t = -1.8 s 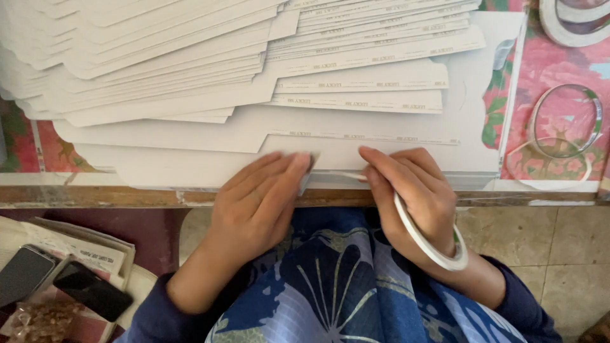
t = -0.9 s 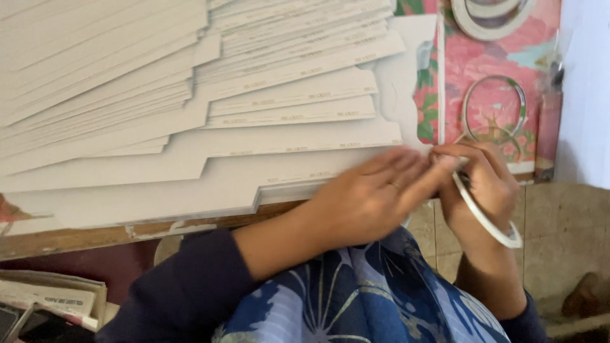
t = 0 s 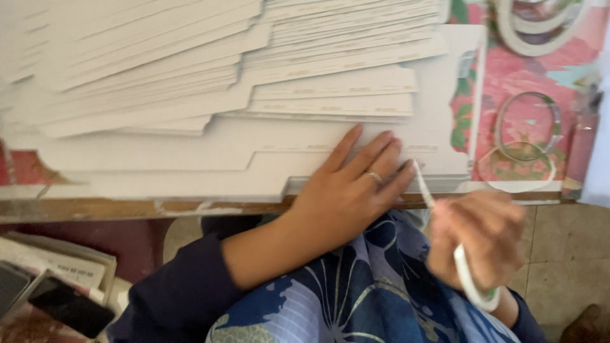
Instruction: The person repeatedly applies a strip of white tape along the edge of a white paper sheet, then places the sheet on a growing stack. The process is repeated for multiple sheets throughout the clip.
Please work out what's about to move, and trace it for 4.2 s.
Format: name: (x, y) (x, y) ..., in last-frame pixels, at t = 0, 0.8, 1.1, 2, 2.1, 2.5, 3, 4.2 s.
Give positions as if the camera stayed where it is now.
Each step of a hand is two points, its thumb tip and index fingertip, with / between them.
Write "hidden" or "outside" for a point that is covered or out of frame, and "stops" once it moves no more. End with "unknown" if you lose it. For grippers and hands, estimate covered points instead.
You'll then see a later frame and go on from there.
thin white tape roll: (477, 278) (500, 225) (519, 223) (498, 241) (484, 262) (503, 241) (445, 253) (523, 227)
small metal blade: hidden (302, 172) (336, 165) (435, 147) (444, 157) (424, 150) hidden hidden
white die-cut paper sheet: (291, 165) (291, 165) (291, 165) (264, 139) (266, 136) (272, 133) (265, 135) (265, 135)
left hand: (404, 184)/(411, 169) (281, 191)/(300, 176) (391, 193)/(409, 175) (437, 198)/(433, 143) (437, 201)/(437, 149) (416, 198)/(420, 148) (313, 166)/(330, 137) (451, 199)/(490, 179)
right hand: (440, 215)/(444, 209) (459, 161)/(460, 157) (480, 161)/(486, 156) (459, 180)/(469, 172) (434, 197)/(434, 193) (464, 187)/(467, 174) (398, 195)/(388, 184) (490, 173)/(484, 164)

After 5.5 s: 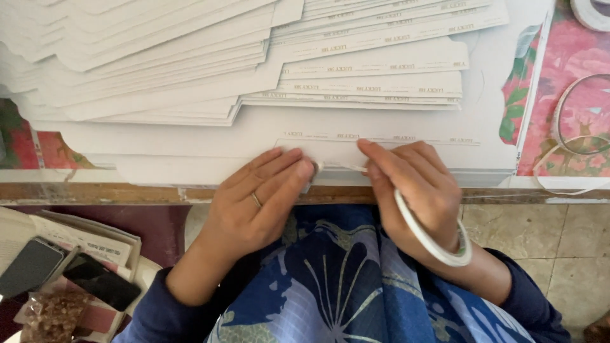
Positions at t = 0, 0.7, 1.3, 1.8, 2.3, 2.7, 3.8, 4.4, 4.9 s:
thin white tape roll: (432, 229) (565, 233) (561, 229) (514, 256) (497, 235) (564, 224) (539, 236) (537, 185) (450, 188)
small metal blade: (314, 168) (375, 141) (436, 115) (382, 139) (336, 160) hidden hidden (250, 48) (307, 99)
fanned pile of taped white sheets: (257, 48) (257, 48) (257, 48) (257, 48) (257, 48) (257, 48) (257, 48) outside outside
neat stack of white die-cut sheets: (291, 174) (291, 174) (291, 174) (291, 174) (291, 174) (291, 174) (291, 174) (300, 129) (299, 138)
white die-cut paper sheet: (322, 153) (322, 153) (294, 132) (295, 126) (298, 123) (298, 123) hidden hidden hidden
white die-cut paper sheet: hidden hidden hidden (346, 149) (346, 149) (346, 149) (346, 149) (317, 60) (317, 62)
left hand: (299, 186)/(310, 170) (437, 198)/(472, 174) (401, 131)/(438, 113) (398, 164)/(429, 141) (311, 182)/(334, 163) (457, 188)/(498, 168) (396, 174)/(424, 148) (278, 123)/(242, 44) (291, 139)/(295, 106)
right hand: (372, 161)/(365, 141) (522, 161)/(529, 159) (527, 165)/(542, 134) (453, 185)/(444, 162) (451, 172)/(437, 161) (525, 159)/(527, 151) (492, 174)/(501, 156) (449, 151)/(492, 103) (376, 127)/(354, 107)

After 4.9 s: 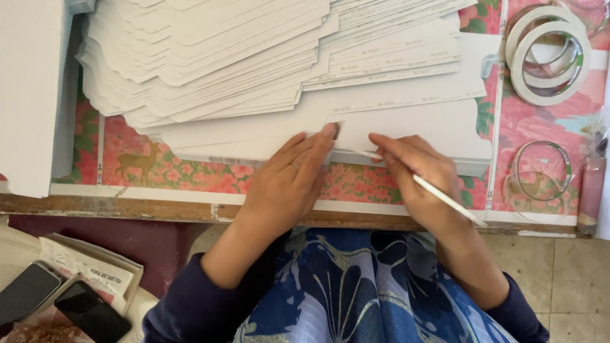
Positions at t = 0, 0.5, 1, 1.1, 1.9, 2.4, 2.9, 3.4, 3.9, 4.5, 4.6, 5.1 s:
thin white tape roll: (448, 200) (490, 207) (538, 210) (530, 214) (545, 225) (518, 207) (525, 218) (442, 216) (526, 225) (523, 227) (553, 236) (533, 231)
small metal blade: (336, 130) (352, 142) (357, 133) (358, 131) (368, 113) (339, 74) (455, 139) (334, 127) (362, 155) (411, 152) (419, 151) (460, 148)
white die-cut paper sheet: (348, 131) (348, 131) (348, 131) (348, 131) (352, 136) (329, 101) (308, 103) (324, 103) stops
white die-cut paper sheet: hidden hidden hidden hidden hidden (359, 151) (359, 151) (359, 151) (359, 151) (359, 151) (361, 164) (349, 137)
left hand: (319, 161)/(329, 133) (329, 167)/(348, 142) (362, 183)/(381, 150) (408, 186)/(450, 158) (322, 133)/(364, 107) (305, 95)/(330, 74) (447, 191)/(453, 140) (322, 158)/(331, 123) (339, 183)/(359, 156) (485, 207)/(535, 177) (475, 197)/(538, 175) (442, 188)/(462, 147)
right hand: (388, 153)/(371, 138) (428, 161)/(428, 138) (491, 155)/(496, 152) (490, 159)/(494, 157) (537, 165)/(553, 152) (490, 147)/(491, 143) (503, 154)/(513, 130) (394, 163)/(387, 143) (482, 170)/(483, 159) (500, 172)/(501, 176) (535, 165)/(531, 161) (503, 168)/(514, 142)

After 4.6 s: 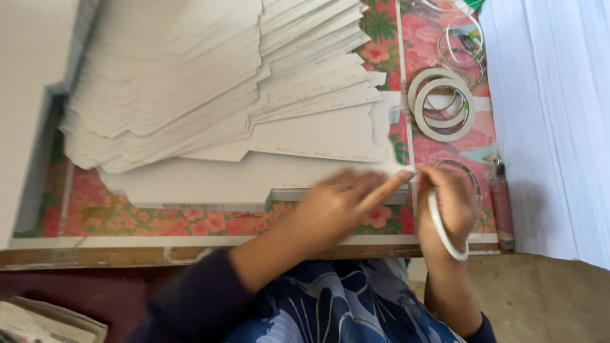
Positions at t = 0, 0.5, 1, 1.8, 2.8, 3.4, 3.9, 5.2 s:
thin white tape roll: (447, 225) (429, 221) (390, 222) (452, 221) (437, 209) (403, 240) (362, 216) (447, 209)
small metal blade: (335, 165) (368, 161) (337, 166) (288, 175) (259, 109) (271, 144) (280, 173) (326, 140)
white die-cut paper sheet: (276, 173) (270, 155) (276, 136) (276, 136) hidden hidden hidden hidden
white die-cut paper sheet: hidden hidden (289, 159) (289, 159) (264, 145) (260, 146) (261, 145) hidden
white die-cut paper sheet: hidden hidden hidden hidden (281, 166) (281, 166) (281, 166) (291, 151)
left hand: (377, 196)/(407, 171) (362, 195)/(367, 159) (302, 178)/(304, 156) (279, 194)/(287, 173) (237, 131)/(256, 103) (351, 208)/(364, 178) (269, 198)/(278, 172) (306, 144)/(323, 137)
right hand: (426, 169)/(419, 166) (400, 173)/(399, 151) (345, 178)/(337, 164) (418, 176)/(421, 168) (399, 167)/(399, 157) (359, 190)/(354, 176) (318, 176)/(308, 159) (415, 162)/(414, 149)

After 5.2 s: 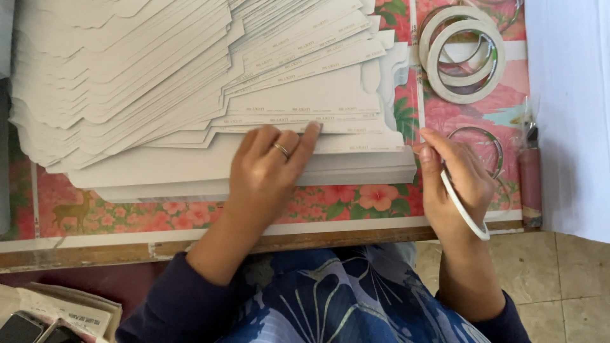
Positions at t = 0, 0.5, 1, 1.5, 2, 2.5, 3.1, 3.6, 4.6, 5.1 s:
thin white tape roll: (464, 205) (456, 220) (364, 208) (459, 206) (457, 207) (443, 197) (404, 255) (350, 209) (492, 205) (455, 206)
small metal blade: (318, 128) (382, 146) (242, 158) (266, 163) (262, 135) (258, 102) (270, 139) (278, 167) hidden hidden
white die-cut paper sheet: (276, 145) (243, 142) (245, 139) (245, 139) (245, 139) hidden hidden hidden hidden hidden
white die-cut paper sheet: hidden (260, 163) (260, 163) (260, 163) (259, 162) (251, 138) (239, 141) (242, 144) hidden hidden
white die-cut paper sheet: hidden hidden hidden hidden hidden (263, 161) (263, 161) (263, 161) (256, 154) (248, 136)
left hand: (295, 133)/(314, 125) (400, 194)/(378, 142) (245, 186)/(237, 159) (263, 190)/(263, 165) (395, 194)/(422, 153) (232, 115)/(251, 97) (386, 189)/(390, 160) (262, 192)/(272, 170) (290, 157)/(349, 145) (223, 124)/(235, 90)
right hand: (427, 148)/(426, 132) (421, 159)/(425, 142) (314, 164)/(301, 147) (421, 152)/(421, 145) (415, 161)/(421, 159) (403, 148)/(403, 130) (363, 203)/(364, 192) (302, 164)/(293, 150) (456, 135)/(463, 135) (405, 156)/(404, 138)

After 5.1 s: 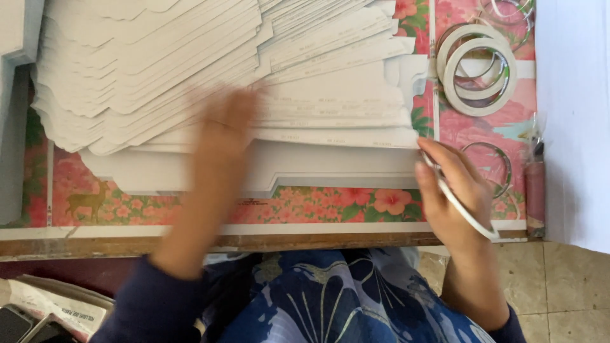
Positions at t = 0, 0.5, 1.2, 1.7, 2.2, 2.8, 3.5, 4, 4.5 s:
thin white tape roll: (467, 208) (449, 240) (466, 243) (437, 245) (349, 217) (479, 219) (463, 226) (459, 233) (410, 265)
small metal blade: hidden hidden hidden hidden (261, 168) (284, 176) (350, 161) (398, 166) hidden
white die-cut paper sheet: (267, 134) (264, 135) (263, 147) (263, 147) (263, 147) (263, 147) hidden hidden hidden
white die-cut paper sheet: (281, 159) (281, 159) (281, 159) (281, 159) (281, 159) (281, 159) (283, 155) (258, 159) (261, 160)
left hand: (243, 121)/(259, 89) (412, 195)/(417, 145) (343, 191)/(350, 152) (284, 211)/(273, 175) (262, 203)/(269, 171) (269, 200)/(280, 173) (324, 176)/(345, 167) (375, 198)/(395, 168) (360, 198)/(364, 184)
right hand: (420, 160)/(419, 143) (419, 185)/(420, 186) (437, 188)/(437, 191) (395, 187)/(396, 189) (302, 175)/(305, 181) (439, 173)/(442, 166) (452, 169)/(476, 156) (425, 174)/(420, 152) (360, 208)/(351, 188)

